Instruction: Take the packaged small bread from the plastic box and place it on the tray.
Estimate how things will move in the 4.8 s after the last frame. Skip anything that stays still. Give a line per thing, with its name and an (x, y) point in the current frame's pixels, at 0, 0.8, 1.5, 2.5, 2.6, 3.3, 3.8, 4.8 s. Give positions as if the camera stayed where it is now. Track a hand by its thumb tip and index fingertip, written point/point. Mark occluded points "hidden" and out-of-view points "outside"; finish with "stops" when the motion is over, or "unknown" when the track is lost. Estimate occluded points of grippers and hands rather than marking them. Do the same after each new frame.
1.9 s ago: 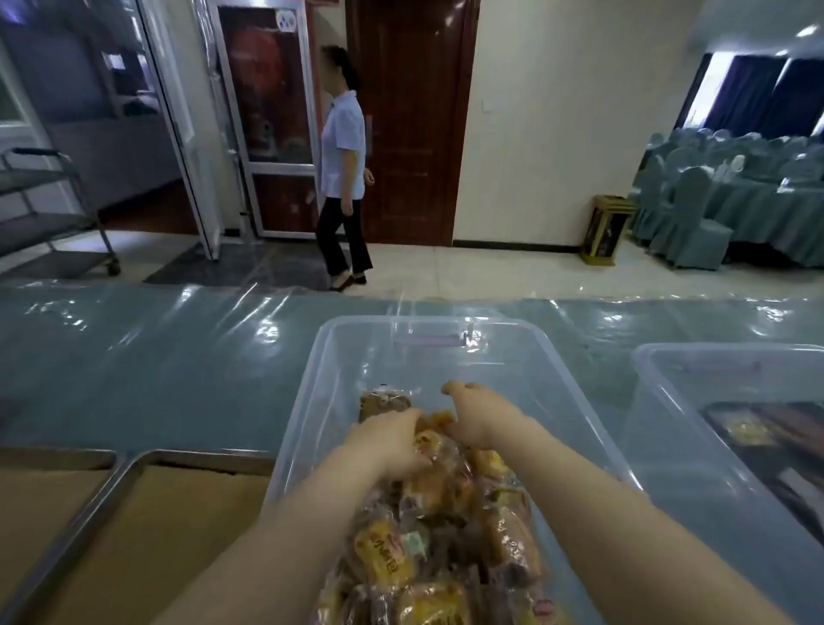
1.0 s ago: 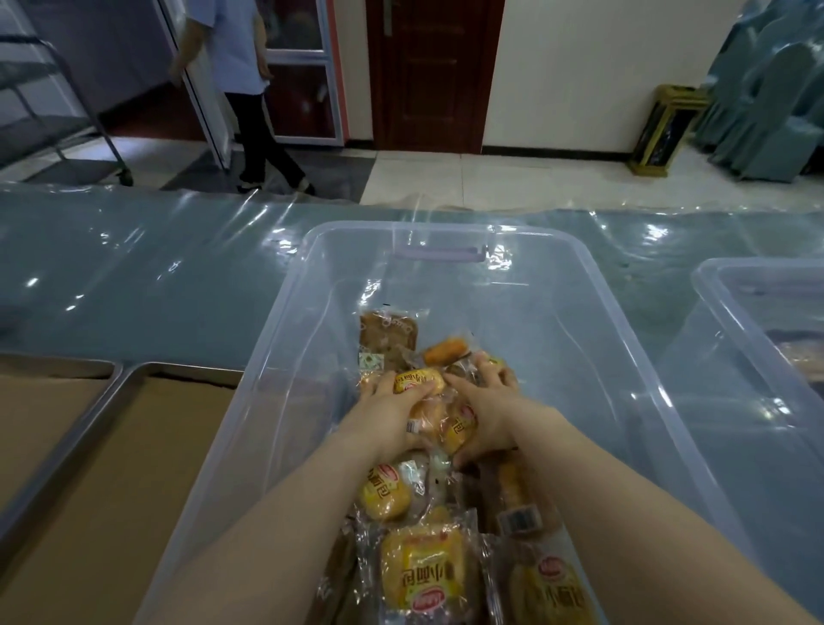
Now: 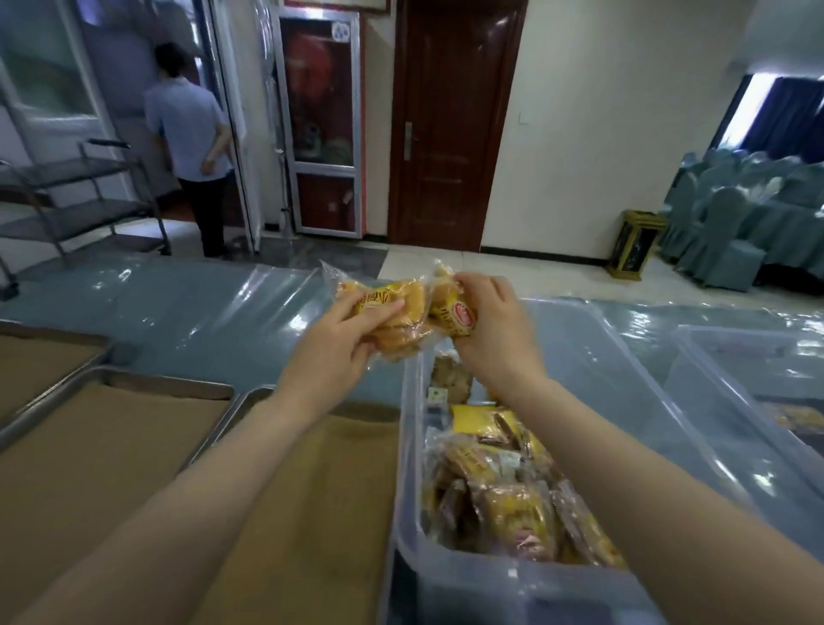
bunch of yellow packaged small breads: (407, 313) outside outside outside outside hidden hidden hidden
left hand: (369, 340)/(397, 295) outside outside outside outside (70, 565)/(124, 531) (356, 435)/(392, 410) (487, 438)/(489, 386)
right hand: (457, 324)/(453, 275) outside outside outside outside (122, 624)/(165, 575) (427, 472)/(427, 450) (522, 557)/(495, 469)

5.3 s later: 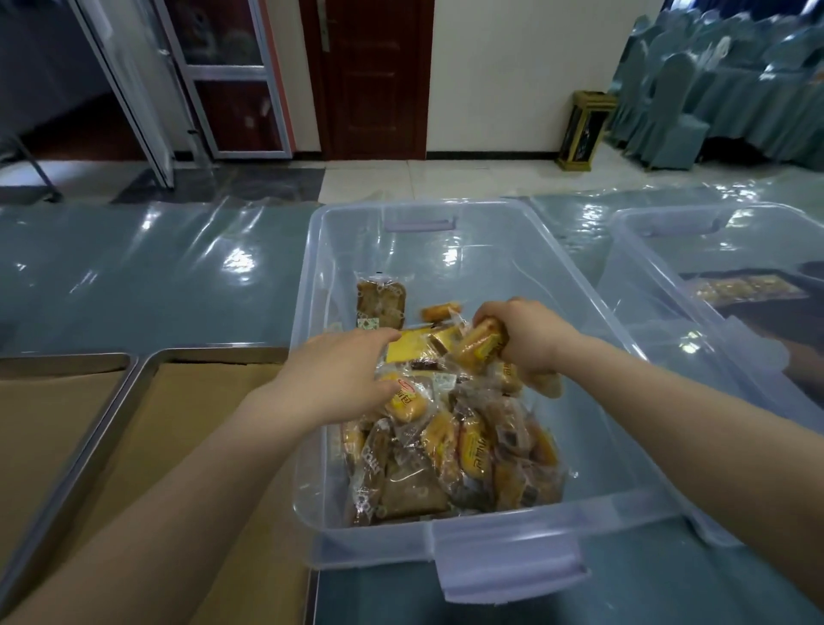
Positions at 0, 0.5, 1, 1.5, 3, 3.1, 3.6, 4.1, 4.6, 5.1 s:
bunch of yellow packaged small breads: (484, 348) (479, 357) (471, 337) (469, 347) (420, 263) (378, 243) outside outside outside outside
left hand: (407, 377)/(408, 318) (400, 431)/(424, 377) (466, 419)/(468, 368) (470, 492)/(496, 403) (372, 296)/(405, 268) (309, 279)/(344, 252) outside outside outside outside
right hand: (499, 343)/(470, 323) (504, 343)/(467, 330) (529, 301)/(484, 277) (518, 308)/(475, 288) (459, 220)/(422, 159) (403, 197)/(362, 121) outside outside outside outside

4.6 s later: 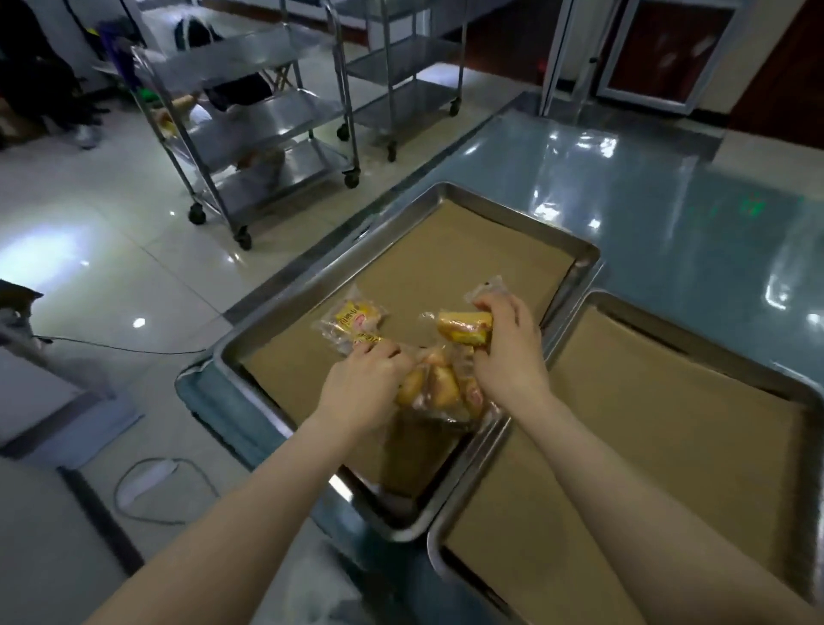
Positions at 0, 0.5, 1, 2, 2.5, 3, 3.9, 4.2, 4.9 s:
bunch of yellow packaged small breads: (448, 367) (438, 339) (448, 352) (448, 352) hidden hidden hidden hidden hidden
left hand: (393, 377)/(416, 352) (399, 313)/(399, 269) (395, 366)/(405, 269) outside outside unknown
right hand: (478, 353)/(471, 297) (429, 305)/(487, 264) (427, 337)/(473, 291) outside unknown

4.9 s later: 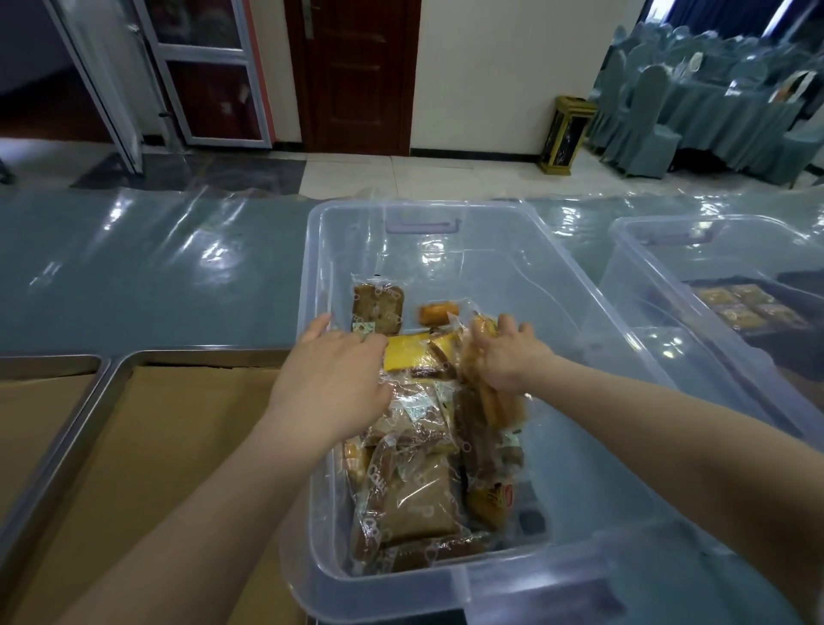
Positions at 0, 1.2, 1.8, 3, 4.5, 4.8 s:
bunch of yellow packaged small breads: (496, 380) (495, 321) (511, 323) (463, 330) outside outside
left hand: (397, 373)/(391, 335) (400, 380)/(394, 344) (516, 441)/(541, 407) (430, 343)/(444, 315) outside outside
right hand: (474, 358)/(474, 323) (465, 308)/(479, 290) (496, 323)/(504, 304) (491, 342)/(491, 320) outside outside

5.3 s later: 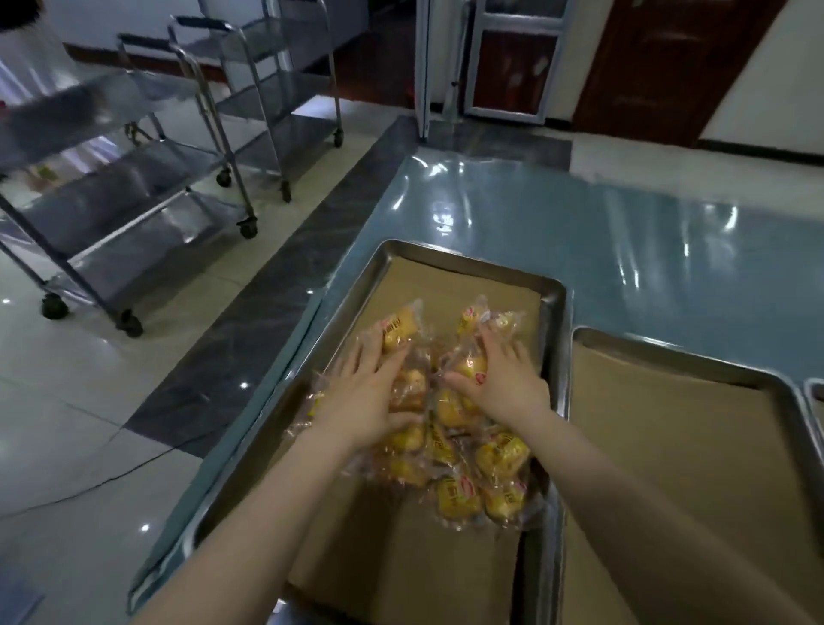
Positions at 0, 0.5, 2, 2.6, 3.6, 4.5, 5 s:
bunch of yellow packaged small breads: (431, 367) (443, 392) stops
left hand: (423, 414)/(411, 336) (435, 400)/(449, 348) outside outside outside outside outside
right hand: (443, 373)/(480, 321) (470, 402)/(495, 358) outside outside outside outside outside

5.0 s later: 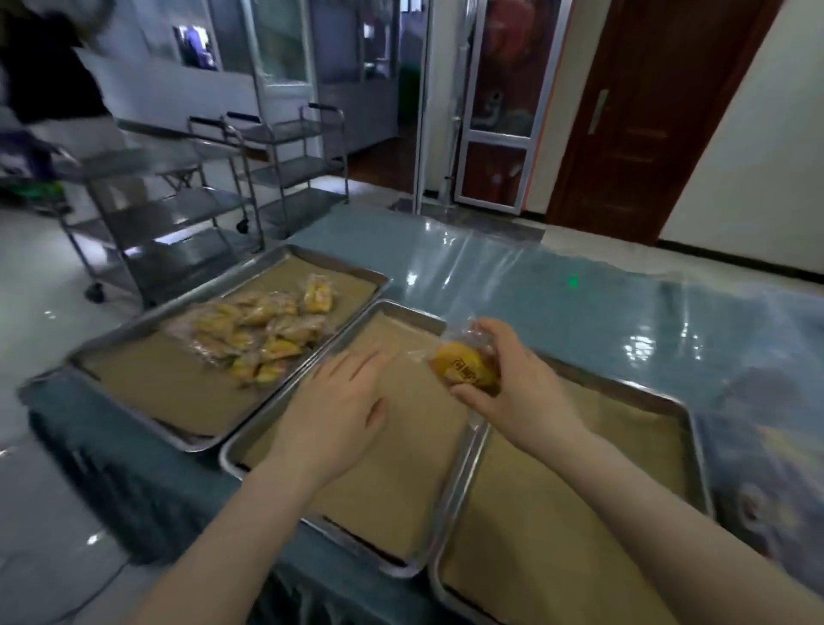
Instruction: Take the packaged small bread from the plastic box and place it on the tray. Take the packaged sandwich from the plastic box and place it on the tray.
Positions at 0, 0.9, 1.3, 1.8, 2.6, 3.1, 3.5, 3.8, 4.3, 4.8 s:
yellow packaged small bread: (462, 365) (195, 372) (195, 372) hidden hidden hidden hidden hidden hidden hidden
left hand: (382, 399)/(390, 349) (185, 397)/(192, 356) (255, 390)/(274, 353) (510, 392)/(535, 347) outside outside outside outside outside outside
right hand: (446, 392)/(468, 323) (227, 373)/(228, 350) (297, 391)/(309, 367) (597, 430)/(606, 389) outside outside/(798, 439) outside outside outside outside

